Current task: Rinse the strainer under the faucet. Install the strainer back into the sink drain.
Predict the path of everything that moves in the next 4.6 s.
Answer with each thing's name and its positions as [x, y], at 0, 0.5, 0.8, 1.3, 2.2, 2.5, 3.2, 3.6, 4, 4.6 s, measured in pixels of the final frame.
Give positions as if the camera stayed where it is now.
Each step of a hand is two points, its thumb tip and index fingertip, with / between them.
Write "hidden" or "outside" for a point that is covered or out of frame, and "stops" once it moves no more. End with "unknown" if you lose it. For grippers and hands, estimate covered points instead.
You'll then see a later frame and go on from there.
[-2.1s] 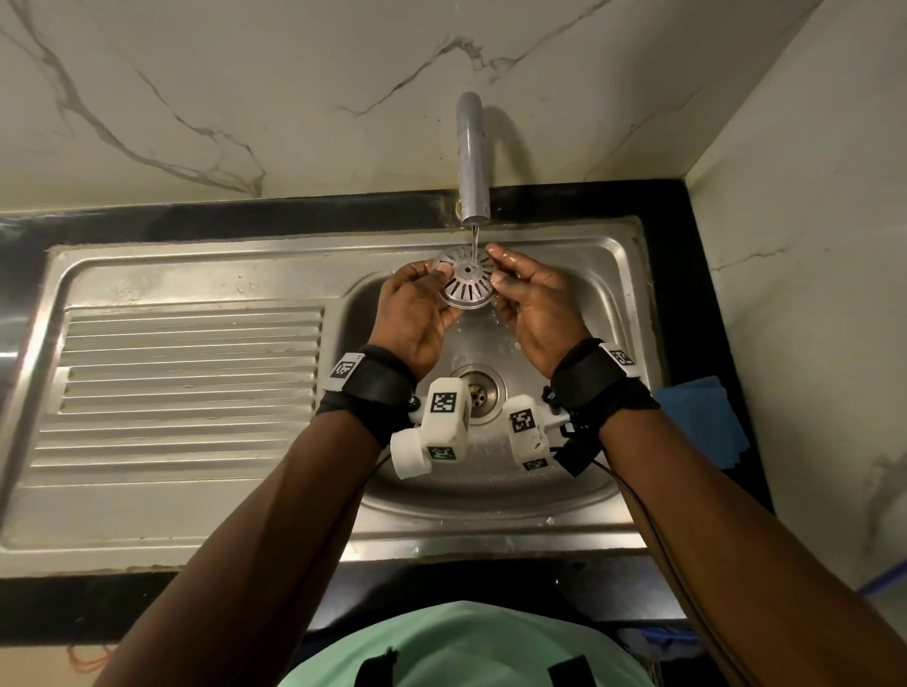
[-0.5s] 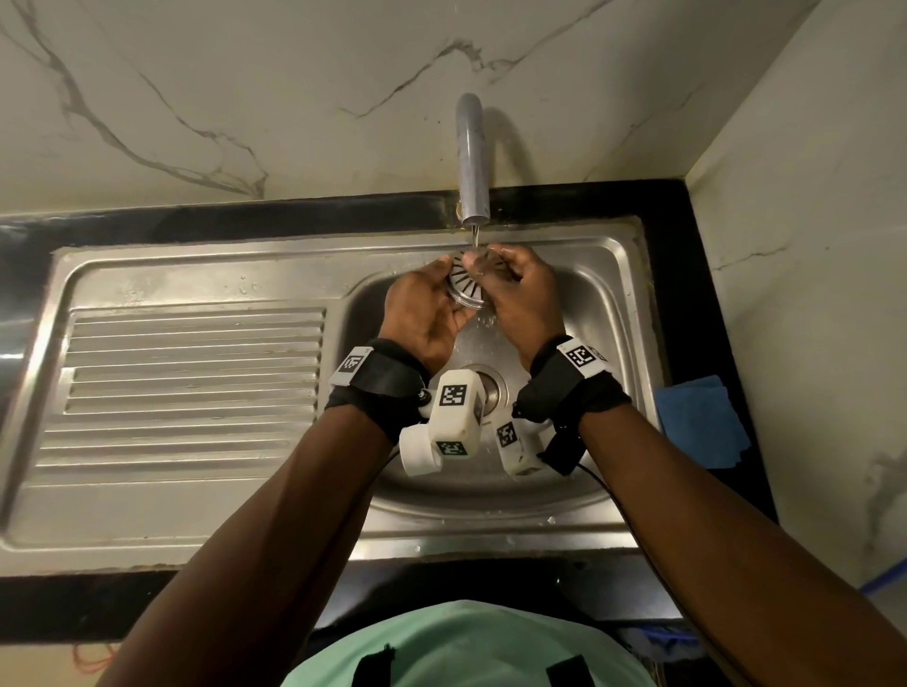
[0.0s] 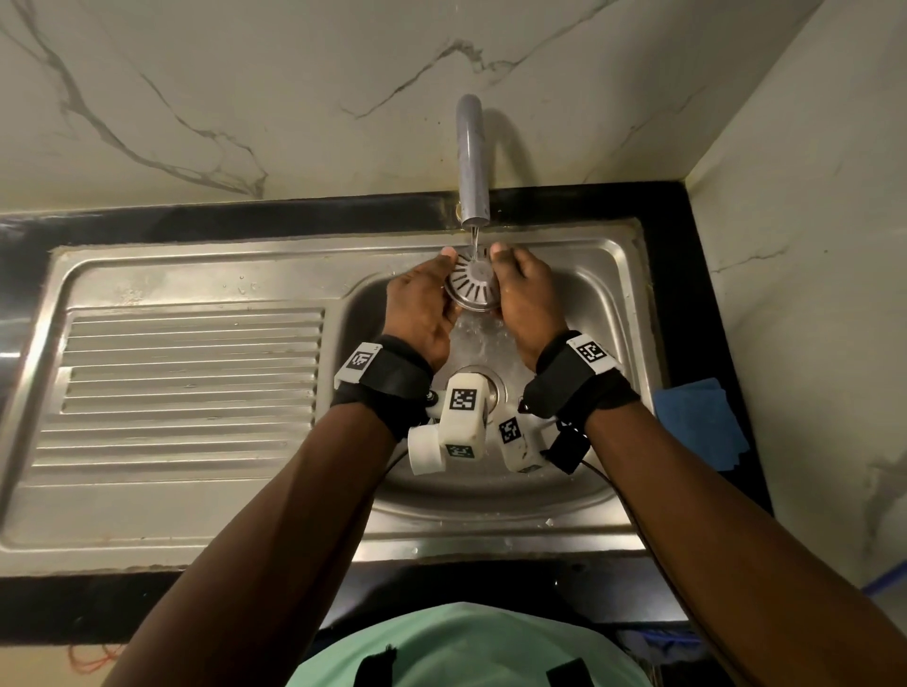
round metal sink strainer: [473, 279] [469, 284] [466, 285] [471, 278] [478, 268] [479, 260] [473, 283] [486, 307] [482, 355] [475, 395]
left hand: [448, 255]/[465, 257] [439, 252]/[468, 269] [443, 246]/[469, 268] [440, 249]/[476, 271] [447, 250]/[468, 251] [446, 231]/[460, 219] [475, 222]/[461, 202] [454, 311]/[473, 297] [458, 366]/[462, 361] [458, 405]/[445, 396]
right hand: [498, 247]/[480, 259] [487, 245]/[466, 272] [477, 270]/[460, 268] [463, 307]/[458, 284] [492, 276]/[511, 262] [497, 278]/[493, 264] [497, 296]/[486, 283] [507, 307]/[500, 299] [499, 354]/[501, 356] [495, 390]/[494, 391]

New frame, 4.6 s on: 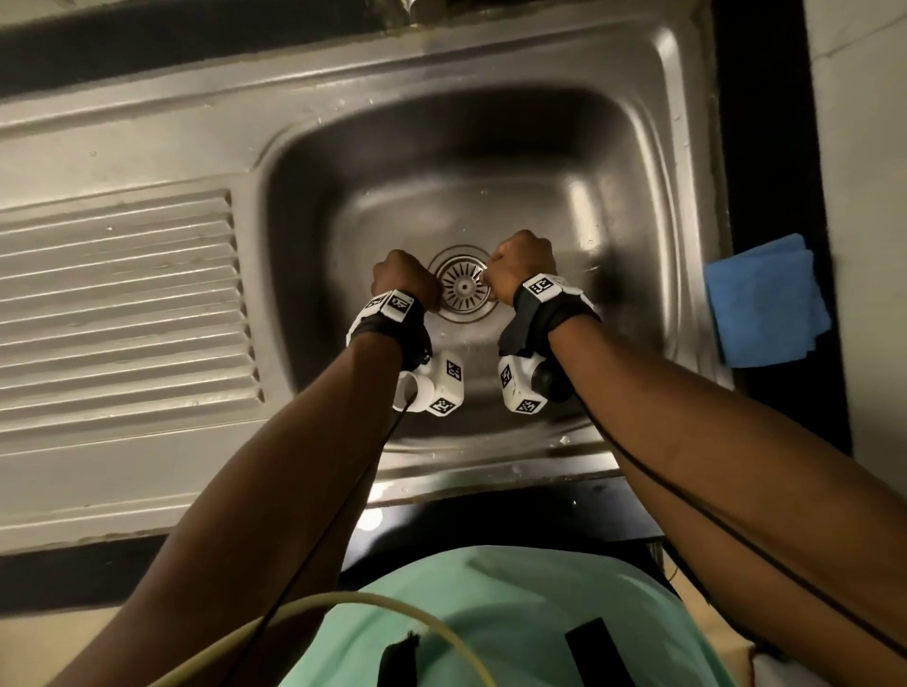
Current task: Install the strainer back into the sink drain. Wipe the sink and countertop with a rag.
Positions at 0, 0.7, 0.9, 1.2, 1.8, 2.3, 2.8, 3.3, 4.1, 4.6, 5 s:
left hand: [444, 299]/[427, 289] [447, 287]/[429, 290] [445, 285]/[428, 287] [440, 286]/[426, 287] [442, 289]/[420, 286] [454, 283]/[420, 290] [438, 274]/[430, 277] [476, 302]/[464, 287] [564, 457]/[555, 418] [601, 509]/[546, 453] [602, 517]/[541, 445]
right hand: [488, 276]/[487, 277] [492, 274]/[493, 278] [489, 272]/[493, 273] [483, 274]/[495, 263] [485, 270]/[493, 260] [494, 262]/[499, 255] [497, 240]/[511, 240] [536, 293]/[544, 284] [693, 447]/[688, 432] [720, 391]/[766, 323] [768, 377]/[777, 327]

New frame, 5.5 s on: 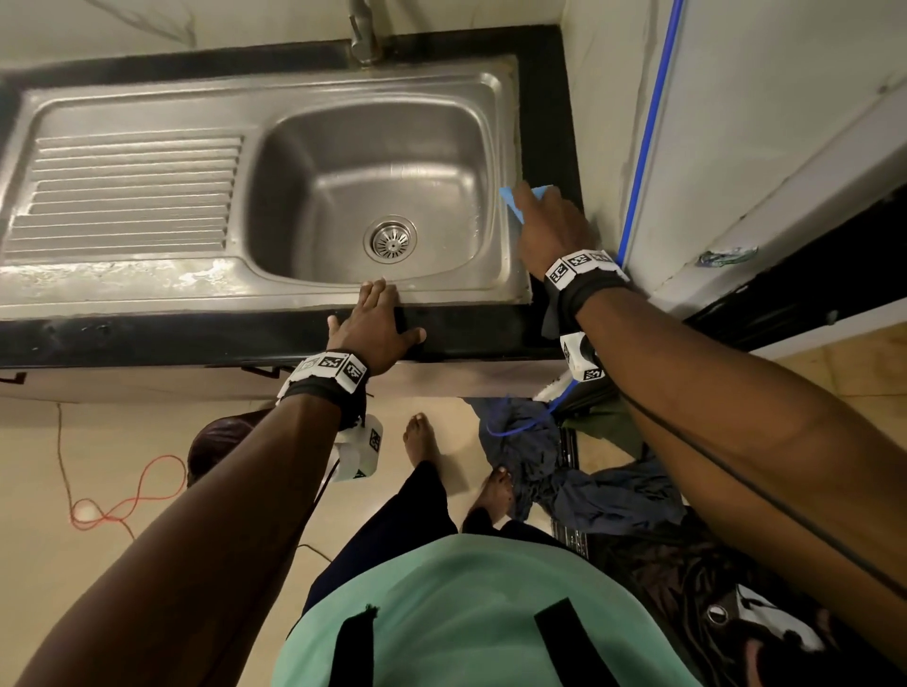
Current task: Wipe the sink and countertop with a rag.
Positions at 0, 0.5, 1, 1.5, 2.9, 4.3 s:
blue folded rag: [524, 201] [482, 248] [426, 279] [452, 278] [450, 324] [495, 309]
left hand: [419, 331]/[389, 282] [419, 333]/[389, 284] [409, 336]/[386, 283] [409, 336]/[384, 284] [403, 366]/[382, 285] [439, 367]/[428, 309]
right hand: [529, 231]/[521, 195] [488, 267]/[485, 253] [433, 299]/[407, 277] [457, 305]/[433, 280] [447, 372]/[426, 328] [481, 348]/[473, 300]

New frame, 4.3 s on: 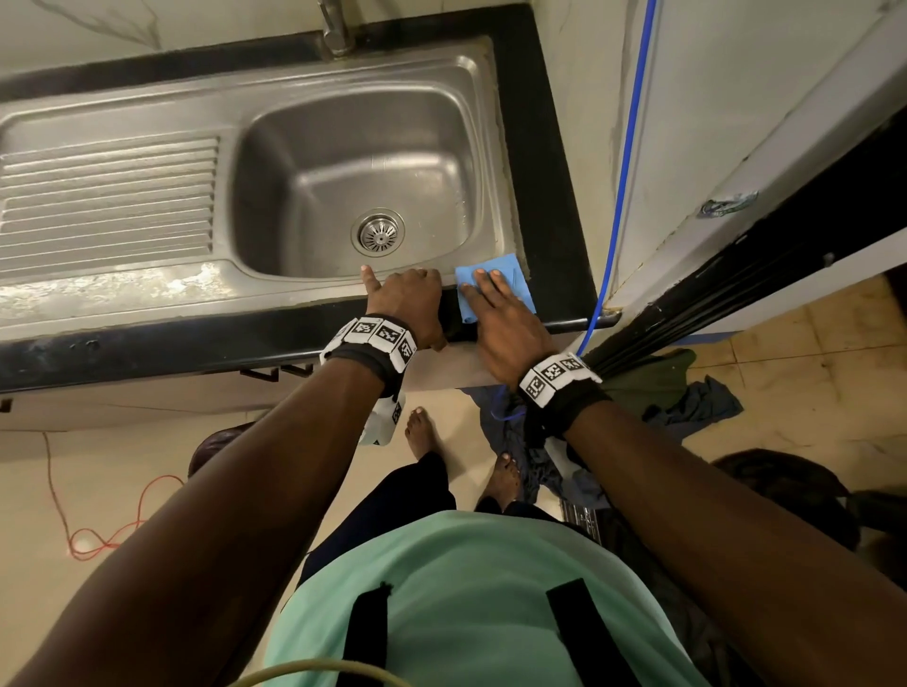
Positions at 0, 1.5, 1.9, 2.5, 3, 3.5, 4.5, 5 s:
blue folded rag: [493, 289] [524, 306] [537, 279] [551, 304] [492, 334] [553, 283] [549, 189] [534, 244]
right hand: [484, 328]/[471, 281] [518, 357]/[506, 303] [521, 327]/[517, 273] [537, 351]/[530, 298] [505, 389]/[479, 337] [531, 327]/[530, 277] [532, 218]/[532, 180] [514, 288]/[508, 242]

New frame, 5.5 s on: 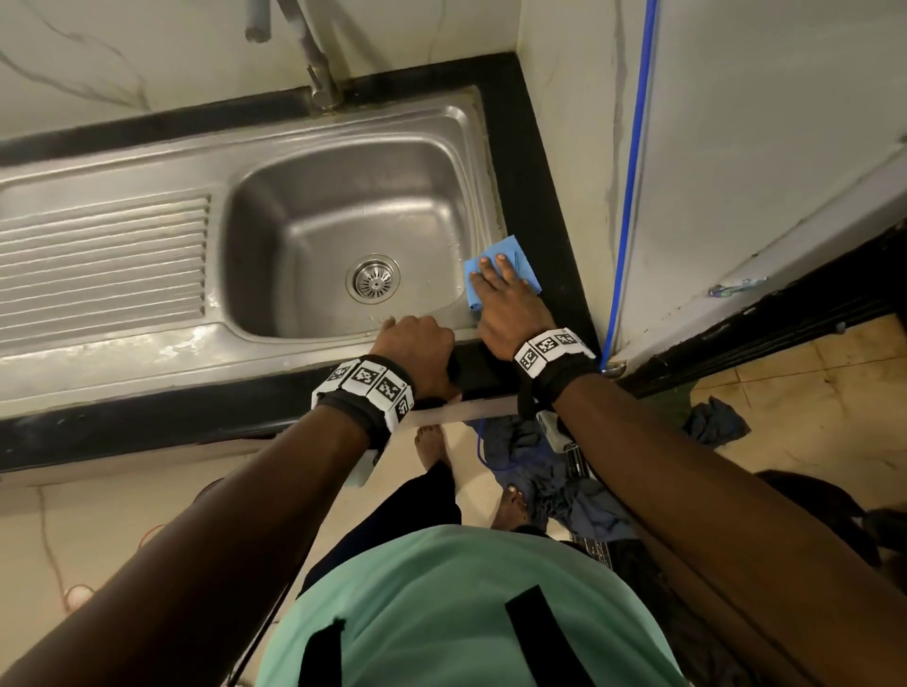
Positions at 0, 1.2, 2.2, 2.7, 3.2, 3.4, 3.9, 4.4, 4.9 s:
blue folded rag: [500, 273] [507, 257] [519, 257] [547, 266] [532, 198] [530, 182] [507, 212] [493, 208] [470, 147]
left hand: [460, 394]/[429, 350] [484, 311]/[459, 306] [482, 315]/[454, 310] [482, 317]/[454, 309] [483, 315]/[455, 308] [483, 314]/[457, 306] stops
right hand: [484, 316]/[477, 272] [485, 297]/[487, 255] [497, 301]/[502, 251] [520, 295]/[532, 250] [515, 223]/[516, 185] [516, 211]/[514, 173] [493, 247]/[483, 205] [478, 248]/[471, 212] [461, 176]/[451, 152]

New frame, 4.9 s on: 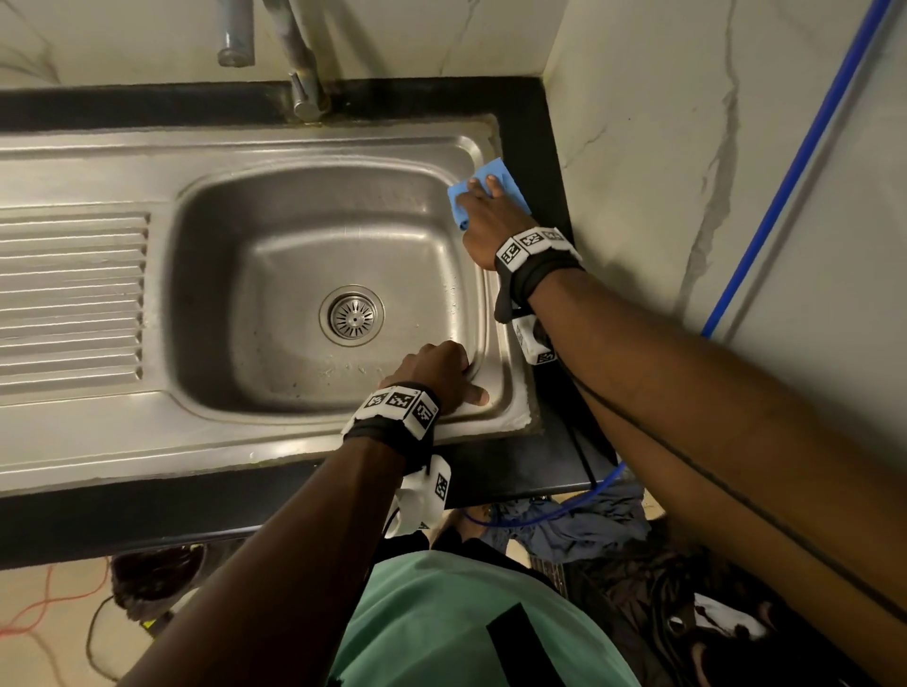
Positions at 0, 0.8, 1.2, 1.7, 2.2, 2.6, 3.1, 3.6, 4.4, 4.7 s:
blue folded rag: [488, 195] [502, 299] [527, 336] [546, 299] [551, 268] [524, 272] [506, 216] [507, 202] [500, 175] [500, 181]
left hand: [485, 398]/[462, 374] [482, 388]/[463, 375] [489, 399]/[461, 380] [485, 398]/[454, 388] [487, 398]/[453, 389] [494, 398]/[456, 383] [406, 239]/[398, 214] [345, 196]/[345, 124] [349, 205]/[348, 128] [346, 206]/[349, 131]
right hand: [475, 229]/[463, 196] [479, 347]/[479, 301] [508, 373]/[515, 318] [530, 333]/[529, 286] [528, 301]/[533, 257] [505, 310]/[500, 259] [487, 258]/[486, 211] [486, 238]/[488, 190] [479, 221]/[478, 176] [477, 222]/[476, 176]

